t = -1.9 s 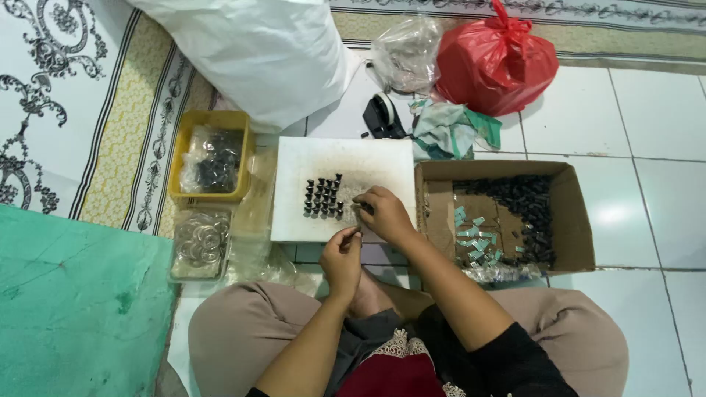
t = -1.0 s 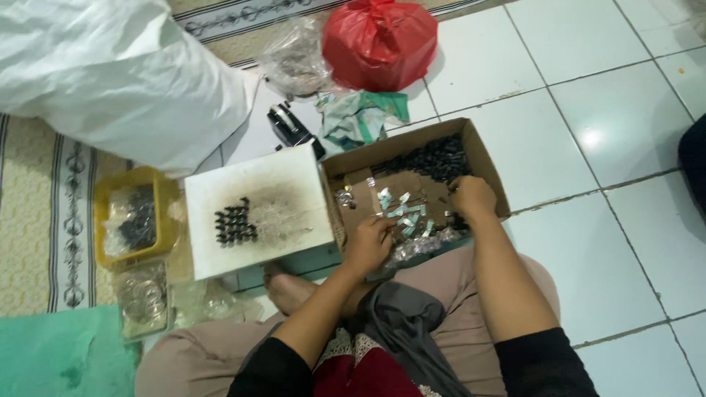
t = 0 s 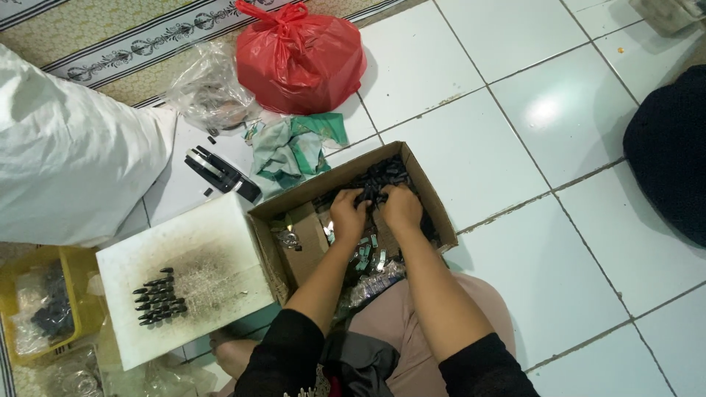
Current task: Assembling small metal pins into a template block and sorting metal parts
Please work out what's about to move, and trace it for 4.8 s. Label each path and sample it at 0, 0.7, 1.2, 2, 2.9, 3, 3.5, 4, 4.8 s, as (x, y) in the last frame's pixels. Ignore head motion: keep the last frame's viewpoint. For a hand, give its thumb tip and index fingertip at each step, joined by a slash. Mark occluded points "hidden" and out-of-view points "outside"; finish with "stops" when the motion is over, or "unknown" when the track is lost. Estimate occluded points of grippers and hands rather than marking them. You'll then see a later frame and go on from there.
small black flared pin: hidden (343, 230) (297, 307) (253, 347) (229, 354) (229, 349) (192, 315) (179, 288) (178, 290)
left hand: (366, 201)/(362, 192) (344, 230)/(332, 215) (301, 316)/(288, 306) (256, 356)/(253, 343) (241, 348)/(234, 337) (241, 345)/(232, 334) (193, 325)/(189, 314) (220, 310)/(217, 302) (272, 309)/(271, 299)
right hand: (388, 202)/(383, 191) (352, 231)/(355, 219) (300, 298)/(302, 294) (257, 347)/(258, 339) (223, 364)/(225, 362) (224, 356)/(225, 353) (200, 314)/(199, 303) (184, 287)/(180, 283) (335, 202)/(331, 186)

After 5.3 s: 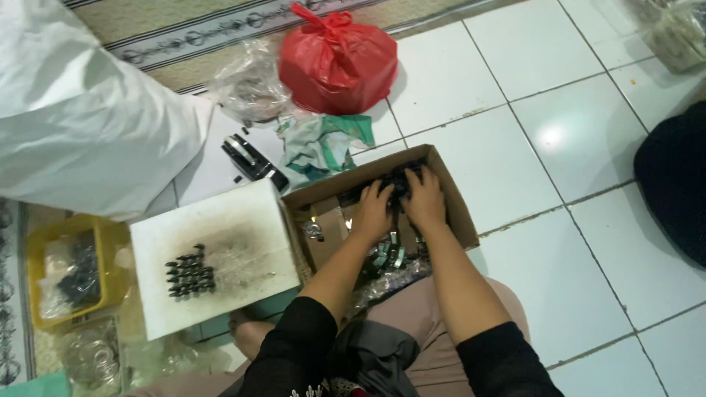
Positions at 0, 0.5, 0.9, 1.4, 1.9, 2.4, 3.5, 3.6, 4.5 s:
small black flared pin: hidden hidden hidden hidden hidden hidden hidden (361, 219) (251, 334)
left hand: (388, 212)/(392, 186) (385, 215)/(383, 208) (374, 208)/(367, 197) (335, 238)/(329, 230) (359, 271)/(351, 264) (355, 270)/(348, 264) (356, 277)/(349, 265) (353, 280)/(342, 265) (255, 336)/(247, 326)
right hand: (405, 199)/(408, 171) (408, 202)/(403, 191) (388, 204)/(387, 197) (360, 227)/(358, 220) (374, 220)/(370, 216) (368, 218)/(364, 212) (364, 227)/(368, 220) (363, 222)/(364, 216) (256, 334)/(255, 329)

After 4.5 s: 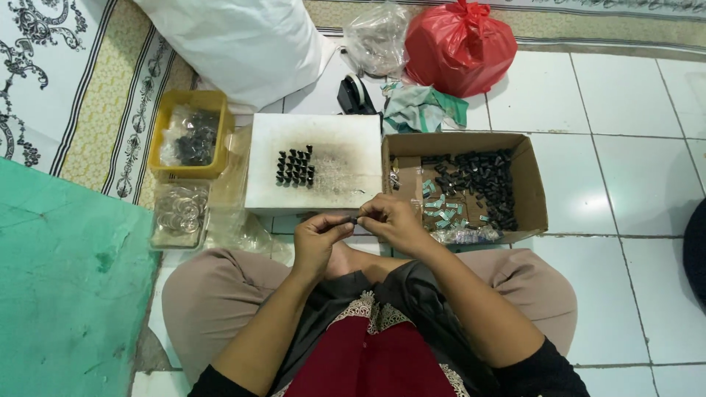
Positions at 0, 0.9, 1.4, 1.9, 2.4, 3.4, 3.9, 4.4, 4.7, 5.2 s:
small black flared pin: (354, 219) (323, 183) (315, 158) stops
small black flared pin: hidden hidden hidden hidden hidden hidden (439, 176) (381, 204) (354, 215) (339, 213)
left hand: (352, 225)/(345, 217) (324, 195)/(319, 185) (338, 202)/(334, 191) (337, 201)/(334, 191) (345, 208)/(347, 198) (441, 197)/(442, 190) (439, 180)/(430, 173) (377, 209)/(378, 203) (350, 222)/(347, 216) (342, 223)/(340, 210)
right hand: (360, 220)/(360, 216) (330, 180)/(332, 174) (321, 158)/(319, 153) (320, 166)/(319, 158) (397, 176)/(395, 165) (454, 190)/(453, 189) (439, 180)/(434, 179) (381, 205)/(383, 202) (353, 218)/(355, 213) (345, 214)/(347, 212)

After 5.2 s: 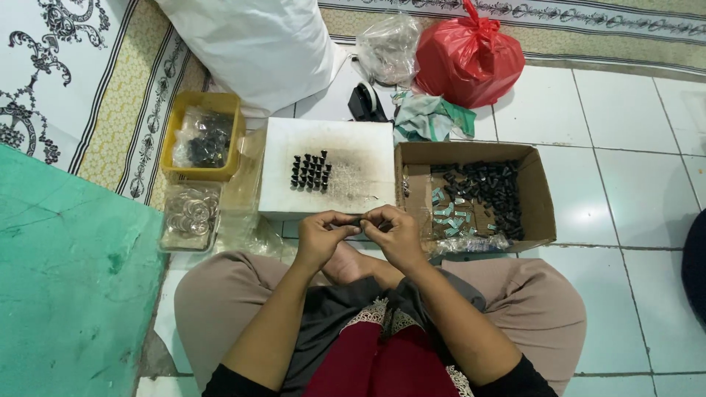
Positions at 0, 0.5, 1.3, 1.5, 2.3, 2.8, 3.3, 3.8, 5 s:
small black flared pin: (359, 221) (341, 215) (341, 214) (339, 212) (340, 164) (331, 161) stops
left hand: (359, 231)/(357, 218) (344, 224)/(341, 211) (344, 222)/(342, 210) (343, 220)/(342, 208) (358, 214)/(355, 203) (360, 213)/(358, 204) (362, 220)/(365, 209) (404, 235)/(410, 229) (450, 205)/(454, 199)
right hand: (363, 222)/(365, 221) (369, 205)/(371, 204) (345, 212)/(349, 210) (345, 209)/(342, 207) (345, 165)/(344, 160) (337, 165)/(336, 159) (383, 180)/(383, 169) (495, 214)/(496, 207) (465, 206)/(462, 201)

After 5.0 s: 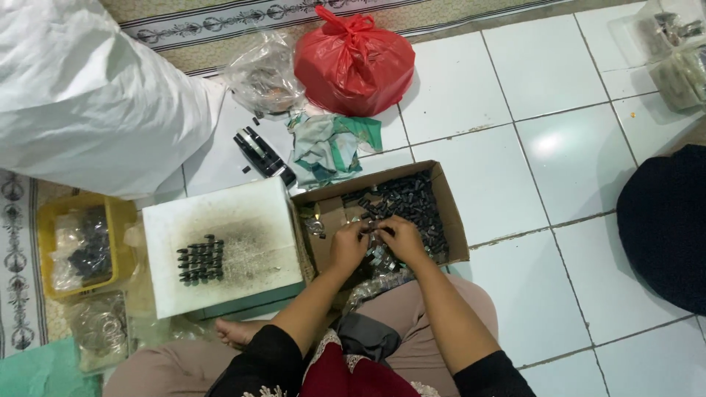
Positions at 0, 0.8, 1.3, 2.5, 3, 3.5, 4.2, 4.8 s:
small black flared pin: (371, 226) (307, 292) (265, 314) (232, 292) (231, 258) (229, 272) stops
left hand: (364, 235)/(367, 228) (300, 296)/(300, 291) (266, 322)/(260, 310) (232, 300)/(229, 289) (232, 295)/(225, 288) (227, 296)/(223, 290) (308, 297)/(311, 292) (369, 230)/(365, 227)
right hand: (379, 232)/(376, 226) (311, 291)/(315, 286) (265, 312)/(264, 311) (233, 298)/(233, 289) (234, 261)/(235, 252) (233, 275)/(231, 265) (364, 246)/(364, 237) (385, 226)/(381, 220)

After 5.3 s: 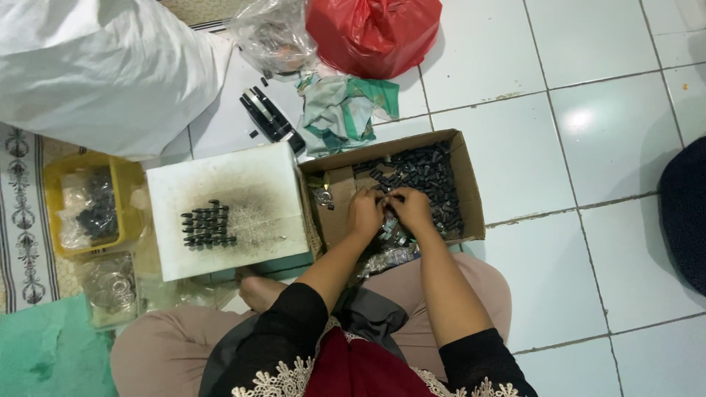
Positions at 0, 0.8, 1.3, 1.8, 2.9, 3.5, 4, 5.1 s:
small black flared pin: (384, 197) (311, 263) (266, 290) (252, 297) (231, 236) stops
left hand: (380, 203)/(378, 198) (316, 263)/(312, 256) (278, 290)/(269, 277) (262, 297)/(256, 287) (238, 269)/(229, 261) (242, 268)/(237, 262) (259, 274)/(255, 268) (392, 197)/(397, 185)
right hand: (389, 200)/(390, 194) (335, 248)/(337, 244) (268, 286)/(268, 283) (258, 298)/(260, 289) (245, 232)/(243, 225) (247, 235)/(240, 228) (284, 228)/(277, 217) (405, 194)/(403, 188)

